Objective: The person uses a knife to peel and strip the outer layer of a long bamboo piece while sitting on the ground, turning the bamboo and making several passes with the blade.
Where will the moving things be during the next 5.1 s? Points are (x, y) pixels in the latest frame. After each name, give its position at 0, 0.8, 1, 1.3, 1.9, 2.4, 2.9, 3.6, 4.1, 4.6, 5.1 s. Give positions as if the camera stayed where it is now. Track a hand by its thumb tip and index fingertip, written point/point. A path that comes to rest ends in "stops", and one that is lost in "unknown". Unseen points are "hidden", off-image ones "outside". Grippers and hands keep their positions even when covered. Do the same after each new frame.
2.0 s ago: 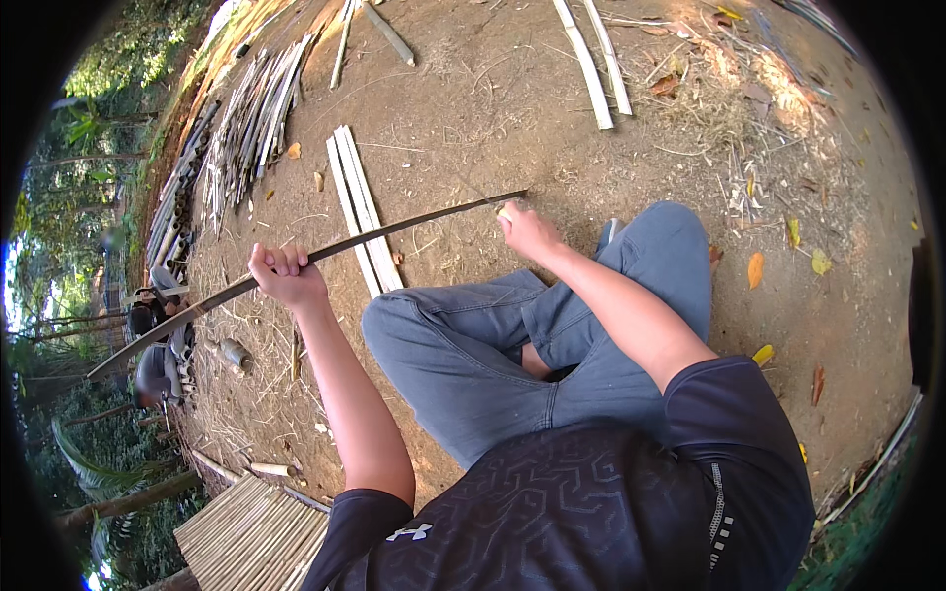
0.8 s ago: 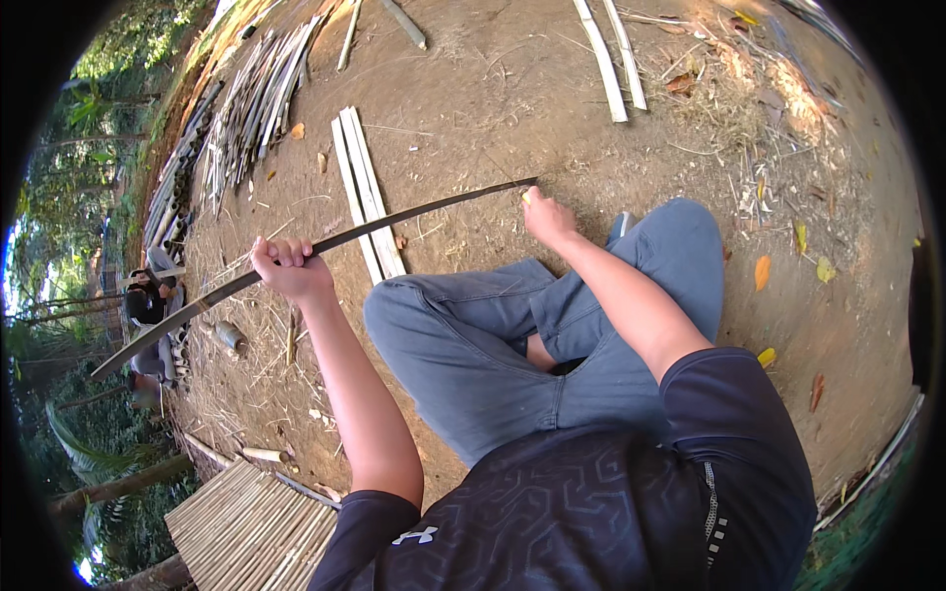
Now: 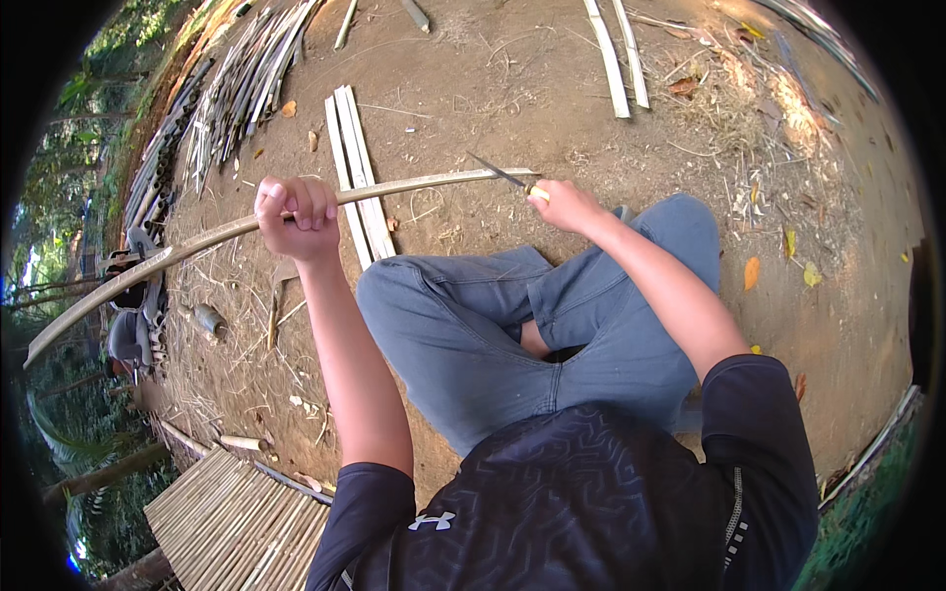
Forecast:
long bamboo strip with dark outer skin: (343, 197) (345, 189) (345, 193) (343, 198) (335, 194) (333, 199) (334, 202) (334, 199) (342, 187) (320, 194) (323, 181)
knife with yellow handle: (510, 177) (501, 185) (504, 180) (484, 188) (531, 189) (529, 191) (525, 194) (537, 191) (554, 182) (536, 195) (554, 184)
left hand: (274, 191)/(287, 212) (272, 177)/(281, 182) (271, 183)/(281, 184) (269, 189)/(278, 190) (267, 199)/(270, 197) (258, 200)/(266, 196) (259, 202)/(266, 200) (262, 195)/(269, 193) (266, 182)/(281, 183) (245, 178)/(263, 180) (245, 162)/(271, 161)
right hand: (527, 204)/(535, 202) (519, 204)/(527, 198) (518, 205)/(527, 200) (518, 203)/(526, 199) (521, 213)/(523, 205) (525, 205)/(532, 201) (534, 208)/(539, 204) (545, 209)/(549, 203) (544, 210)/(548, 216) (526, 206)/(526, 222) (547, 200)/(546, 216)

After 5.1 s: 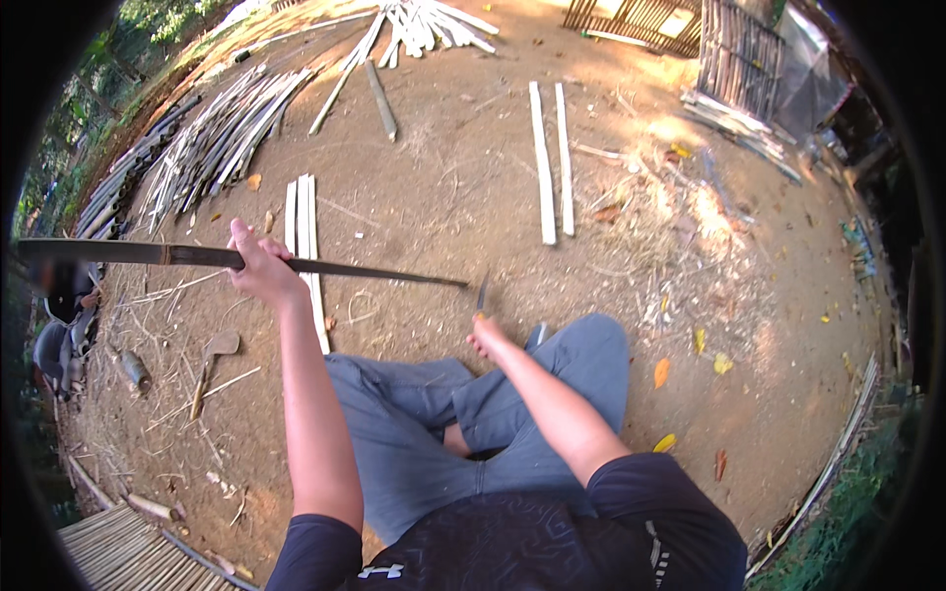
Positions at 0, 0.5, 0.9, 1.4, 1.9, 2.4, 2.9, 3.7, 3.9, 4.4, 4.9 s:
long bamboo strip with dark outer skin: (294, 264) (307, 251) (321, 244) (300, 248) (260, 266) (269, 253) (273, 247) (271, 257) (264, 257) (270, 257) (271, 266)
knife with yellow handle: (480, 300) (486, 297) (512, 295) (471, 274) (414, 269) (343, 261) (353, 256) (364, 265) (386, 274) (404, 271) (420, 277)
left hand: (233, 223)/(253, 231) (262, 202)/(271, 208) (276, 180)/(286, 197) (243, 219)/(287, 211) (163, 276)/(232, 248) (215, 199)/(223, 212) (216, 193)/(227, 205) (211, 203)/(219, 213) (205, 208)/(209, 221) (206, 208)/(212, 221) (203, 213)/(209, 231)
right hand: (473, 314)/(470, 329) (481, 317)/(480, 326) (502, 311)/(496, 321) (472, 305)/(473, 307) (424, 306)/(430, 310) (360, 296)/(379, 305) (365, 292)/(379, 301) (386, 298)/(396, 306) (394, 298)/(404, 303) (415, 295)/(424, 306) (428, 299)/(436, 311)

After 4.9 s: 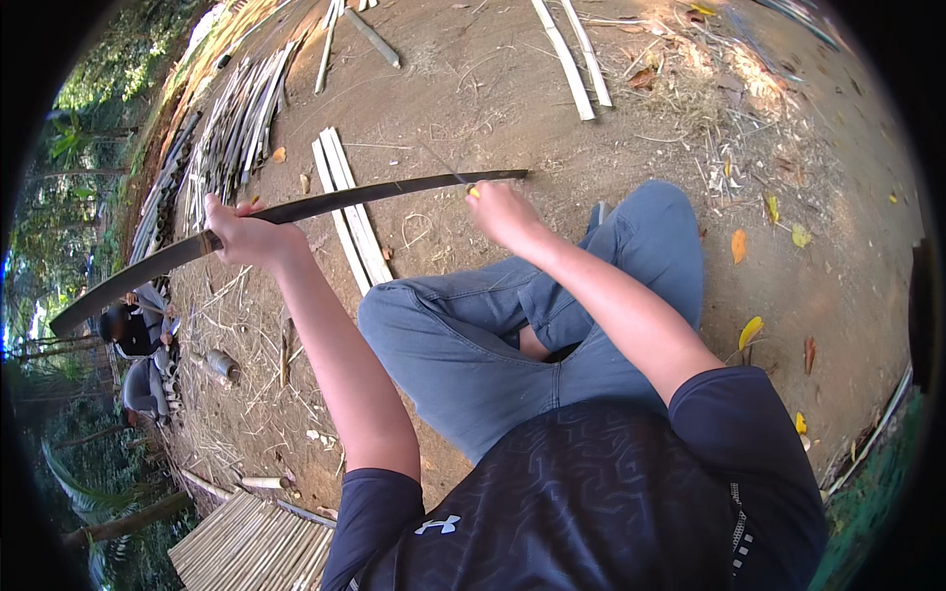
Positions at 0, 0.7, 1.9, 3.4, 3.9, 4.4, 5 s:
long bamboo strip with dark outer skin: (290, 213) (282, 218) (285, 205) (279, 197) (319, 180) (354, 262) (388, 300)
knife with yellow handle: (458, 177) (479, 185) (440, 177) (499, 177) (550, 141) (526, 186) (520, 188)
left hand: (208, 196)/(221, 208) (200, 211)/(220, 222) (205, 193)/(216, 199) (207, 211)/(225, 187) (342, 151)/(364, 161) (370, 212)/(400, 233) (395, 248)/(420, 267)
right hand: (472, 196)/(485, 207) (500, 204)/(506, 207) (461, 197)/(473, 200) (504, 188)/(513, 199) (558, 160)/(557, 172) (533, 199)/(541, 202) (520, 191)/(538, 206)

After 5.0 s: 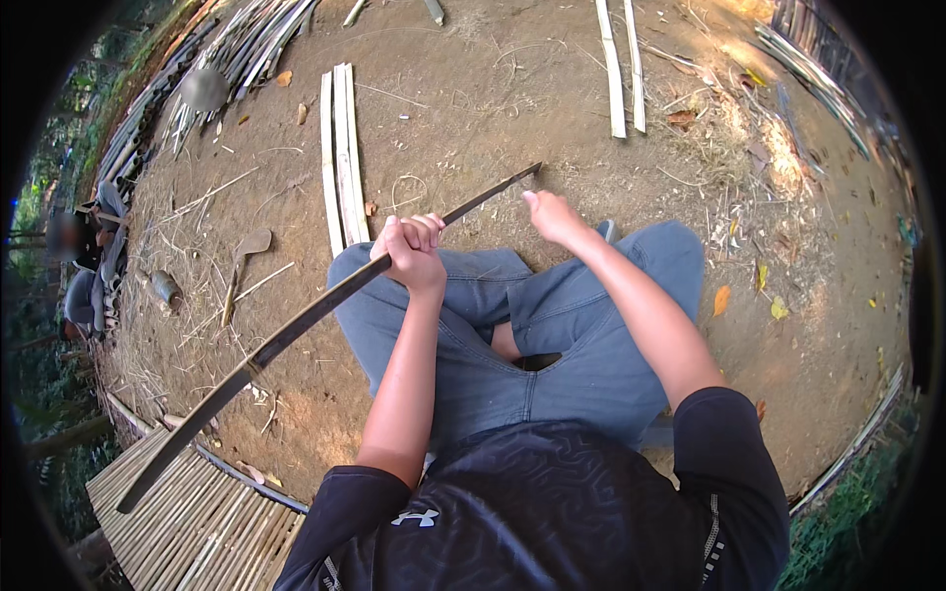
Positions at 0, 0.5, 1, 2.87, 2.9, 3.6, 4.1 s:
long bamboo strip with dark outer skin: (367, 273) (337, 252) (321, 248) (344, 251) (347, 248) (340, 236) (343, 236)
knife with yellow handle: (525, 189) (494, 192) (500, 180) (483, 182) (492, 180) (493, 184) (528, 176)
left hand: (390, 218)/(411, 246) (335, 214)/(353, 234) (352, 197)/(372, 215) (407, 201)/(402, 196) (407, 202)/(402, 198) (383, 198)/(378, 192) (392, 197)/(387, 193)
right hand: (526, 192)/(537, 212) (501, 198)/(511, 212) (507, 189)/(521, 198) (507, 189)/(513, 205) (506, 189)/(512, 204) (502, 195)/(508, 208) (536, 185)/(537, 194)

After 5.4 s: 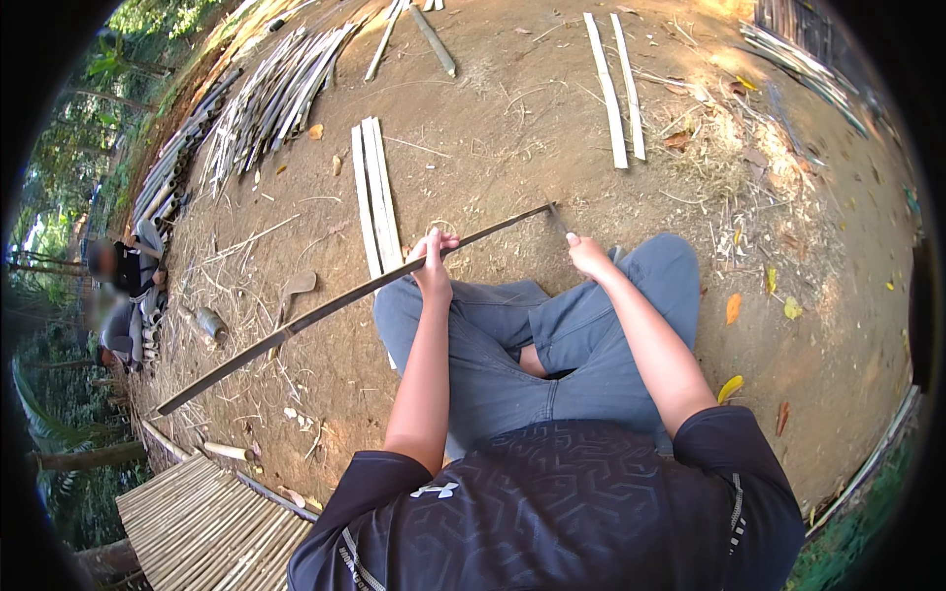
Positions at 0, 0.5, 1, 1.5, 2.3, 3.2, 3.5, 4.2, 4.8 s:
long bamboo strip with dark outer skin: (381, 281) (386, 258) (425, 170) (411, 184) (375, 213) (354, 222) (345, 234) (330, 236) (338, 220)
knife with yellow handle: (562, 225) (565, 236) (558, 235) (541, 246) (512, 243) (535, 246) (548, 233) (518, 236) (531, 234)
left hand: (432, 232)/(444, 236) (455, 225)/(462, 202) (466, 141)/(443, 142) (428, 161)/(436, 191) (378, 188)/(390, 215) (359, 199)/(370, 224) (349, 211)/(363, 231) (313, 223)/(328, 234) (320, 207)/(332, 219)
right hand: (567, 230)/(569, 248) (567, 238)/(573, 250) (565, 243)/(571, 255) (545, 260)/(545, 273) (525, 265)/(531, 273) (541, 255)/(545, 265) (550, 238)/(560, 248) (518, 259)/(513, 271) (524, 250)/(525, 254)

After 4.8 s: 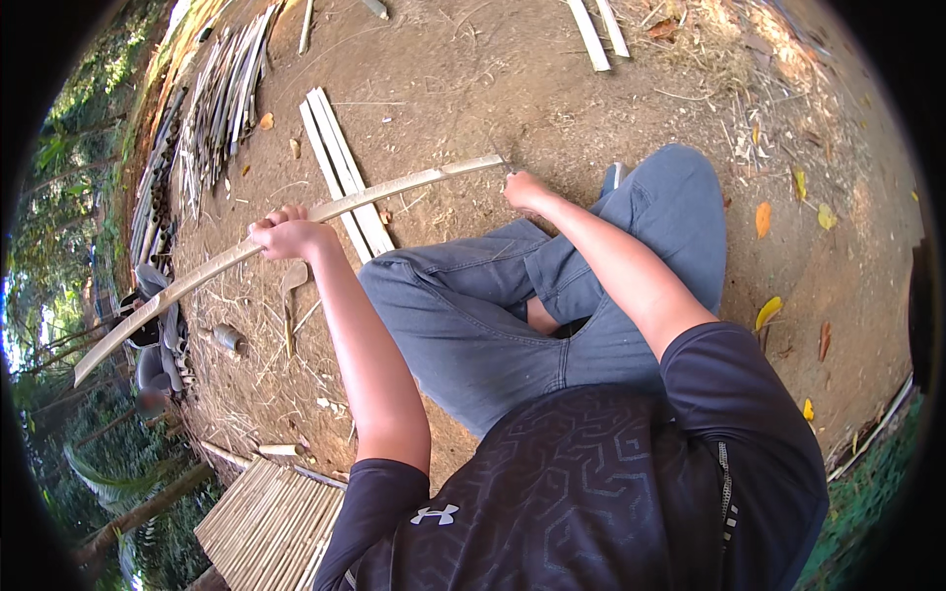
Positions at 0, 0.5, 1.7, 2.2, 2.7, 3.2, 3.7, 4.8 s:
long bamboo strip with dark outer skin: (281, 233) (277, 252) (285, 246) (281, 239) (288, 234) (284, 231) (286, 230) (290, 253)
knife with yellow handle: (511, 168) (494, 180) (480, 183) (480, 181) (505, 167) (501, 169) (506, 159) (463, 173)
left hand: (258, 227)/(273, 236) (251, 250)/(270, 259) (261, 242)/(277, 251) (254, 236)/(271, 246) (261, 236)/(277, 244) (253, 226)/(272, 236) (258, 227)/(276, 238) (274, 234)/(289, 246)
right hand: (508, 188)/(511, 191) (494, 193)/(502, 197) (490, 195)/(499, 197) (489, 198)/(495, 202) (510, 184)/(516, 187) (514, 184)/(517, 188) (527, 183)/(529, 180) (474, 182)/(490, 187)

